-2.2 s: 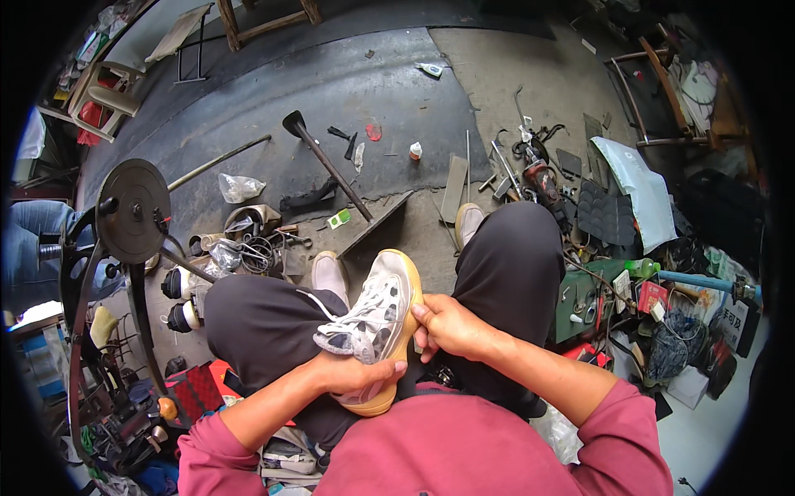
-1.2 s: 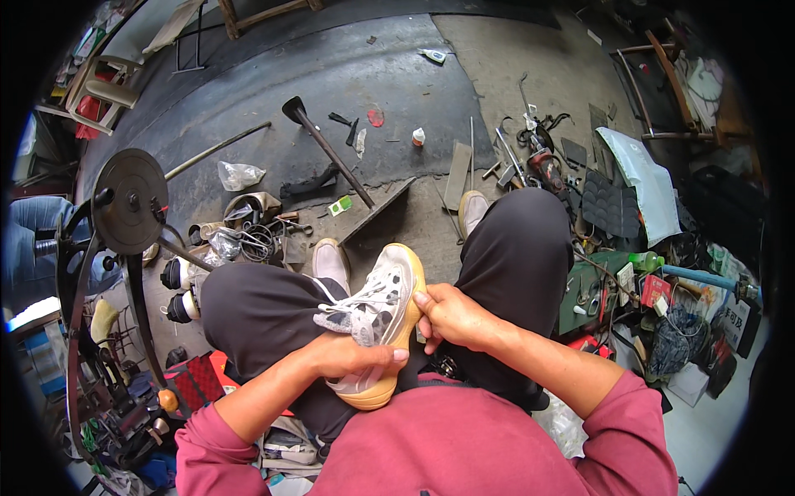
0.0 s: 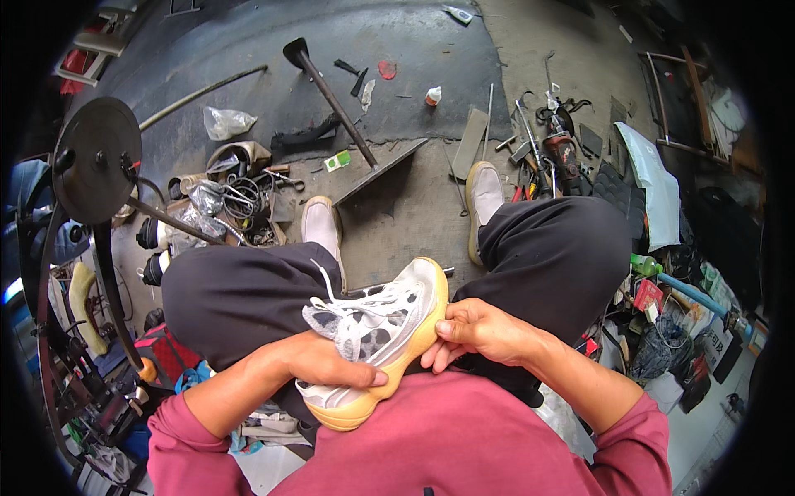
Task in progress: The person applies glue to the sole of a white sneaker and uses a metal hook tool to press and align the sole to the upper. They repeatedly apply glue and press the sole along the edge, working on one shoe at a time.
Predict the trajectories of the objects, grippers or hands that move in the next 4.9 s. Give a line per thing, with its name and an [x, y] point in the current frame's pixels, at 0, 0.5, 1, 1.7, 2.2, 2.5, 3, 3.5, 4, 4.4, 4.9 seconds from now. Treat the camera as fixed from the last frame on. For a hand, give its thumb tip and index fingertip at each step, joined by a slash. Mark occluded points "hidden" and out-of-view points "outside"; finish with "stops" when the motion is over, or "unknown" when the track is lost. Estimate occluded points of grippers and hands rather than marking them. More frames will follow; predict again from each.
white sneaker with yellow sole: [379, 337] [378, 333] [377, 333] [376, 331] [376, 331] [375, 327] [369, 323] [376, 324] [387, 325] [386, 322] [380, 322]
left hand: [388, 382]/[405, 348] [392, 378]/[402, 347] [393, 374]/[400, 344] [392, 372]/[401, 343] [391, 372]/[398, 351] [392, 370]/[397, 353] [390, 369]/[390, 361] [395, 383]/[393, 370] [393, 393]/[394, 392] [396, 389]/[404, 370] [387, 389]/[408, 346]
right hand: [431, 323]/[420, 342] [429, 316]/[415, 337] [427, 315]/[414, 339] [426, 308]/[416, 334] [424, 307]/[415, 333] [425, 302]/[411, 325] [416, 297]/[407, 321] [427, 291]/[411, 315] [425, 287]/[409, 298] [448, 272]/[417, 295] [453, 273]/[414, 286]

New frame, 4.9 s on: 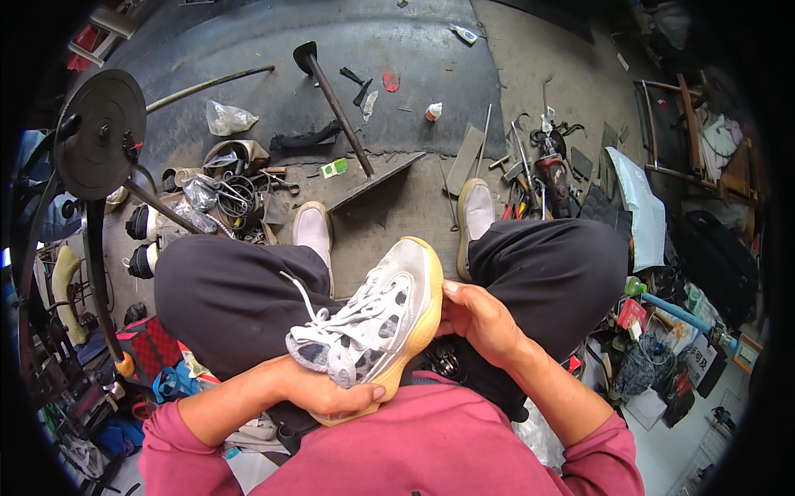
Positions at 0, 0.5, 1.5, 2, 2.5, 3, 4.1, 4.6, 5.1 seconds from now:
white sneaker with yellow sole: [374, 327] [371, 328] [363, 321] [351, 306] [348, 311] [344, 343] [355, 348] [373, 351] [374, 356]
thin metal hook tool with loop handle: [448, 196] [448, 196] [448, 196] [449, 188] [503, 229] [437, 332] [487, 340] [492, 316] [463, 302]
left hand: [380, 394]/[401, 353] [380, 394]/[392, 362] [372, 380]/[383, 337] [368, 361]/[373, 323] [374, 364]/[374, 345] [373, 401]/[363, 394] [390, 302]/[381, 239] [413, 306]/[403, 244] [413, 314]/[410, 251]
right hand: [449, 282]/[408, 294] [444, 274]/[393, 274] [454, 193]/[456, 191] [447, 179]/[450, 179] [478, 203]/[464, 169] [398, 300]/[378, 262] [469, 297]/[452, 256] [509, 285]/[488, 288] [472, 288]/[471, 293]

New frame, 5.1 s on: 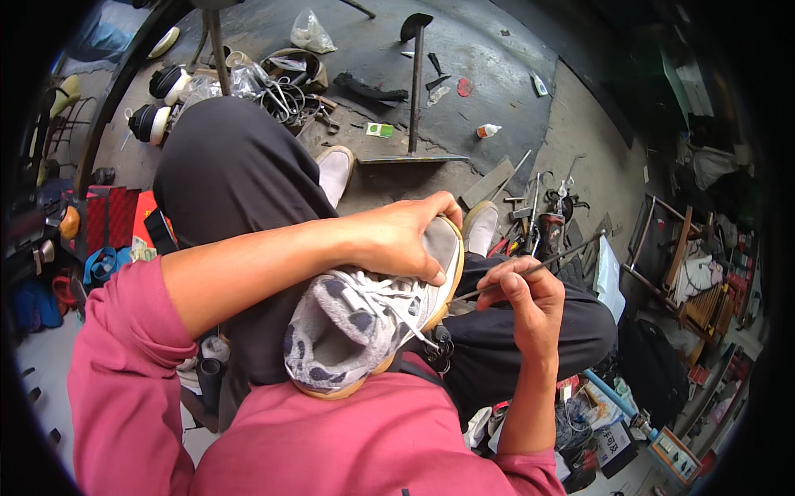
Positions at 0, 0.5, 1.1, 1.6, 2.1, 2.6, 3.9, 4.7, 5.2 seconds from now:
white sneaker with yellow sole: [375, 310] [377, 307] [378, 307] [372, 306] [370, 307] [370, 302] [365, 300] [364, 294] [355, 288]
thin metal hook tool with loop handle: [532, 269] [535, 258] [545, 271] [508, 338] [506, 347] [525, 298] [489, 380] [462, 289] [437, 247]
left hand: [437, 279]/[451, 225] [440, 283]/[451, 227] [440, 280]/[451, 225] [434, 275]/[444, 222] [432, 278]/[443, 226] [438, 280]/[451, 226] [439, 276]/[449, 223] [446, 257]/[454, 218] [311, 227]/[324, 210]
right hand: [507, 273]/[496, 280] [510, 260]/[496, 272] [503, 266]/[500, 272] [477, 304]/[476, 297] [484, 321]/[478, 311] [510, 292]/[489, 293] [456, 346]/[467, 343] [482, 248]/[447, 226] [456, 225]/[413, 204]

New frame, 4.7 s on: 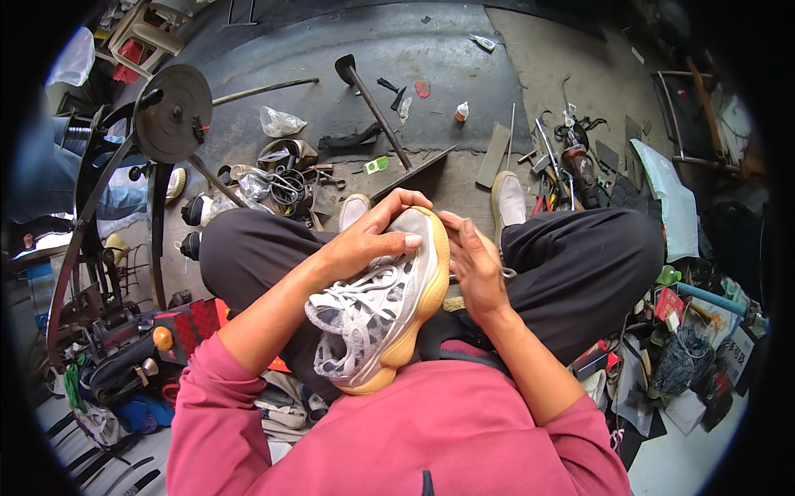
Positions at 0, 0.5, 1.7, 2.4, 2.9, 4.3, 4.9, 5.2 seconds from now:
white sneaker with yellow sole: [384, 301] [383, 301] [421, 286] [437, 267] [427, 258] [403, 298] [400, 283] [402, 268]
thin metal hook tool with loop handle: [478, 263] [441, 238] [482, 226] [489, 218] [482, 204] [429, 226] [444, 231] [442, 215]
left hand: [423, 242]/[431, 206] [282, 264]/[292, 251] [421, 366]/[427, 345] [434, 346]/[437, 327] [449, 322]/[452, 300] [382, 253]/[402, 214] [386, 230]/[383, 204] [380, 216]/[372, 192]
right hand: [471, 219]/[440, 216] [442, 211]/[403, 213] [486, 200]/[452, 208] [502, 184]/[461, 200] [497, 171]/[449, 184] [416, 198]/[369, 234] [420, 200]/[394, 218] [418, 223]/[420, 200]

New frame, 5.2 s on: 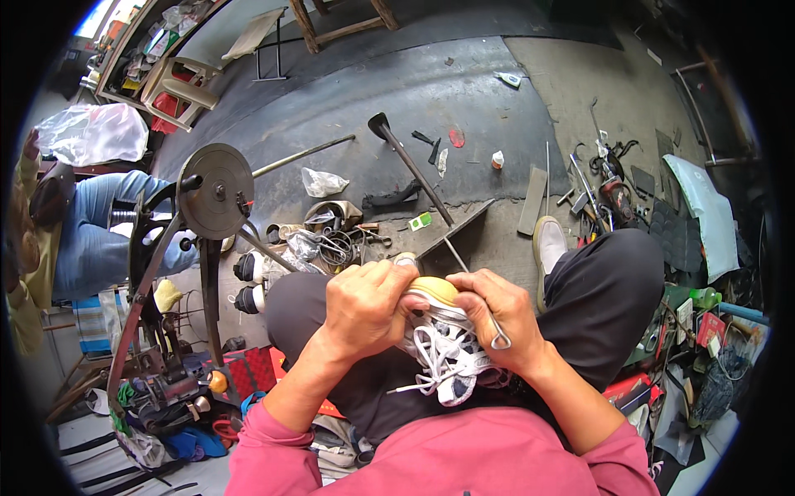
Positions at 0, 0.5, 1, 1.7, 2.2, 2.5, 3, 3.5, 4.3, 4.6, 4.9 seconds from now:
thin metal hook tool with loop handle: [477, 291] [462, 299] [459, 296] [460, 304] [453, 297] [449, 295] [441, 292] stops
left hand: [420, 295]/[412, 273] [424, 308]/[423, 288] [428, 299]/[421, 290] [428, 304]/[428, 295] [430, 294]/[426, 291] [426, 291]/[423, 288] stops
right hand: [454, 301]/[457, 277] [437, 318]/[445, 286] [442, 304]/[442, 285] [458, 304]/[439, 291] [443, 299]/[433, 288] [437, 295]/[441, 296] [427, 289]/[440, 297] [427, 288]/[438, 294] [427, 286]/[438, 293] [430, 290]/[440, 295] [430, 292]/[440, 293]

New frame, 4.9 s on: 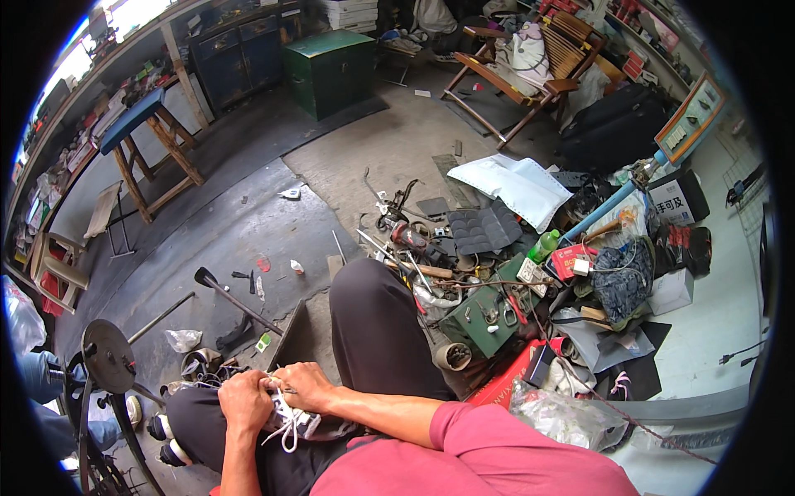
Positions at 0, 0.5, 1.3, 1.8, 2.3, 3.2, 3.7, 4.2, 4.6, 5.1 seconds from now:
white sneaker with yellow sole: [293, 413] [296, 413] [307, 411] [303, 412] [303, 413] [284, 403] [277, 411] [232, 431] [241, 416] [233, 398]
thin metal hook tool with loop handle: [280, 383] [280, 382] [267, 384] [263, 387] [264, 387] [245, 378] [231, 388] [225, 340] [245, 326] [230, 302]
left hand: [263, 380]/[264, 380] [267, 380]/[267, 381] [274, 380]/[272, 379] [274, 378]/[271, 380] [270, 378]/[270, 374] [240, 363]/[232, 346] [236, 365]/[233, 358] [194, 394]/[188, 381] [231, 388]/[225, 377] [233, 377]/[218, 366]
right hand: [273, 386]/[283, 385] [278, 382]/[283, 383] [290, 380]/[282, 375] [289, 379]/[282, 376] [291, 376]/[282, 374] [277, 371]/[276, 368] [276, 376]/[270, 373] [278, 343]/[269, 333] [304, 340]/[285, 326] [319, 283]/[316, 271]

